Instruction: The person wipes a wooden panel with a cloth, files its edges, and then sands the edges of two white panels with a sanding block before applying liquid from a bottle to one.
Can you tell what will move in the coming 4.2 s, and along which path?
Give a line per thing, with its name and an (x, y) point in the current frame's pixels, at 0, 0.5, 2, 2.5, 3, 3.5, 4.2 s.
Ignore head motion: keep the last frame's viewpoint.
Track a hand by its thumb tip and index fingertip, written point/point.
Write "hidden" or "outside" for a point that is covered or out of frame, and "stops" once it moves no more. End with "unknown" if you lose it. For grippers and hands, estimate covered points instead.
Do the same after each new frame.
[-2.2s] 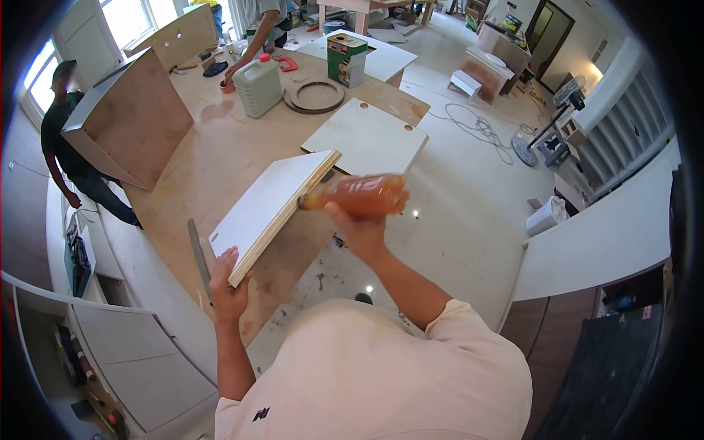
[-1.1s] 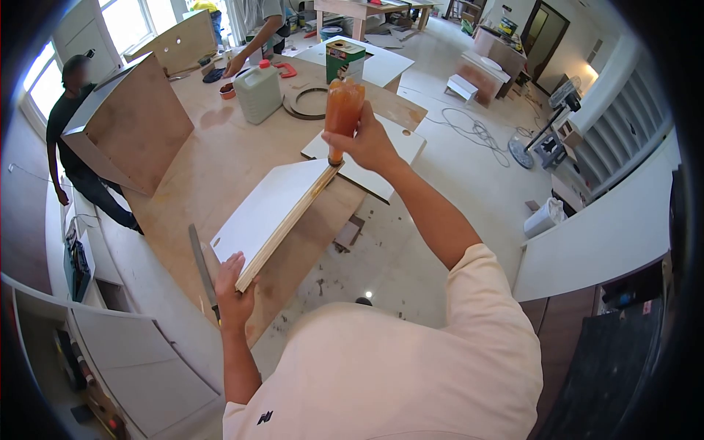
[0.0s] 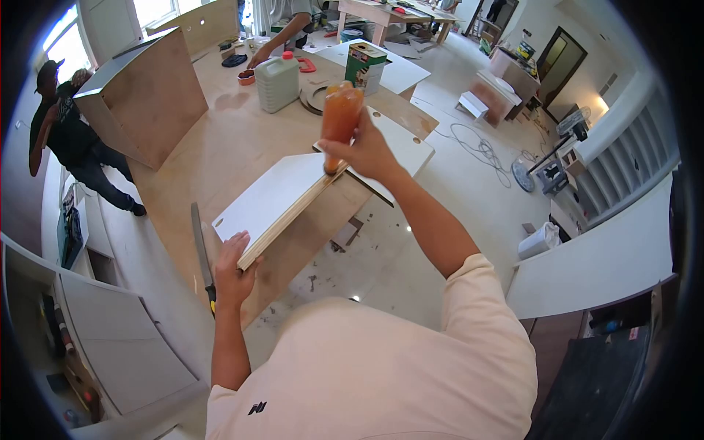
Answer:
plastic bottle of amber glue: (340, 119) (364, 114) (306, 143) (301, 146) (324, 123) (324, 128) (244, 180)
white laminated plywood panel: (277, 205) (278, 204) (265, 208) (263, 207) (262, 205) (265, 203) (268, 200)
right hand: (324, 144)/(344, 113) (343, 134)/(368, 106) (285, 175)/(305, 126) (282, 184)/(300, 130) (305, 151)/(328, 108) (302, 155)/(326, 115) (233, 225)/(244, 172)

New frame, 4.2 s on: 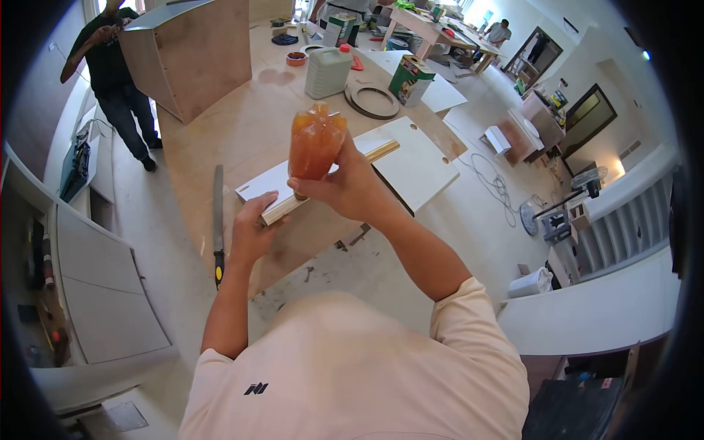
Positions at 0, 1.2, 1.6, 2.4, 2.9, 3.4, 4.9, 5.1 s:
plastic bottle of amber glue: (316, 146) (396, 186) (437, 150) (382, 126) (350, 123) (296, 140) (268, 164) (275, 162)
white laminated plywood panel: (315, 176) (316, 170) (317, 171) (307, 176) (298, 176) (286, 177) (272, 182) (272, 183)
right hand: (295, 186)/(314, 140) (366, 187)/(383, 170) (412, 147)/(431, 138) (355, 142)/(382, 111) (324, 148)/(355, 108) (270, 174)/(297, 127) (243, 206)/(269, 151) (248, 206)/(273, 150)

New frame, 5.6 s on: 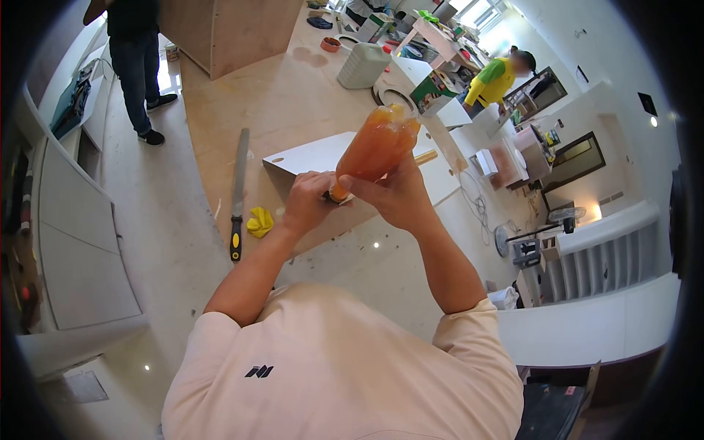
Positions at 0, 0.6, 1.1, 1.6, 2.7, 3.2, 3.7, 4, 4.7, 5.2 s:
plastic bottle of amber glue: (377, 147) (390, 164) (416, 182) (403, 197) (410, 177) (405, 145) (401, 138) (399, 139) (407, 132) (385, 144)
white laminated plywood panel: (337, 158) (343, 158) (357, 154) (356, 151) (360, 148) (351, 151) (349, 154) (347, 153) (353, 155) (334, 159)
left hand: (347, 206)/(340, 181) (343, 198)/(340, 176) (342, 188)/(337, 163) (339, 184)/(337, 160) (342, 188)/(338, 162) (347, 195)/(340, 171) (347, 196)/(341, 176) (348, 198)/(342, 174) (349, 203)/(343, 179) (349, 209)/(342, 184)
right hand: (347, 180)/(373, 136) (361, 190)/(371, 166) (375, 194)/(401, 166) (362, 203)/(404, 166) (372, 187)/(388, 169) (370, 169)/(396, 133) (371, 162)/(397, 127) (366, 166)/(389, 133) (377, 155)/(404, 126) (363, 169)/(390, 134)

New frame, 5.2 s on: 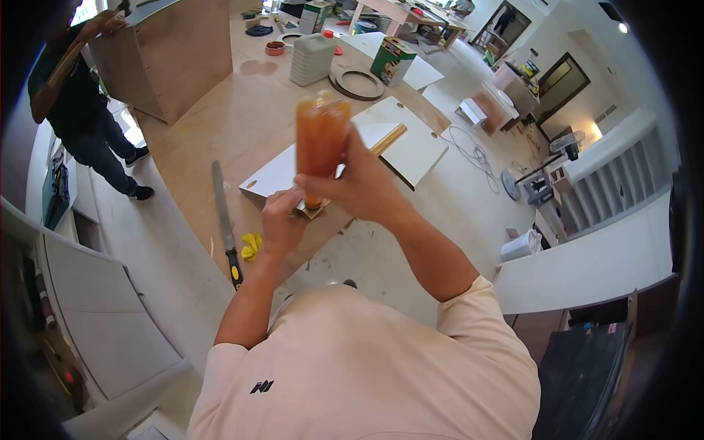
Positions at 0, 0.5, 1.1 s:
plastic bottle of amber glue: (321, 146) (361, 134) (386, 126)
white laminated plywood panel: (292, 170) (317, 163) (322, 165)
right hand: (304, 182)/(327, 132) (336, 162)/(362, 125) (357, 154)/(384, 125)

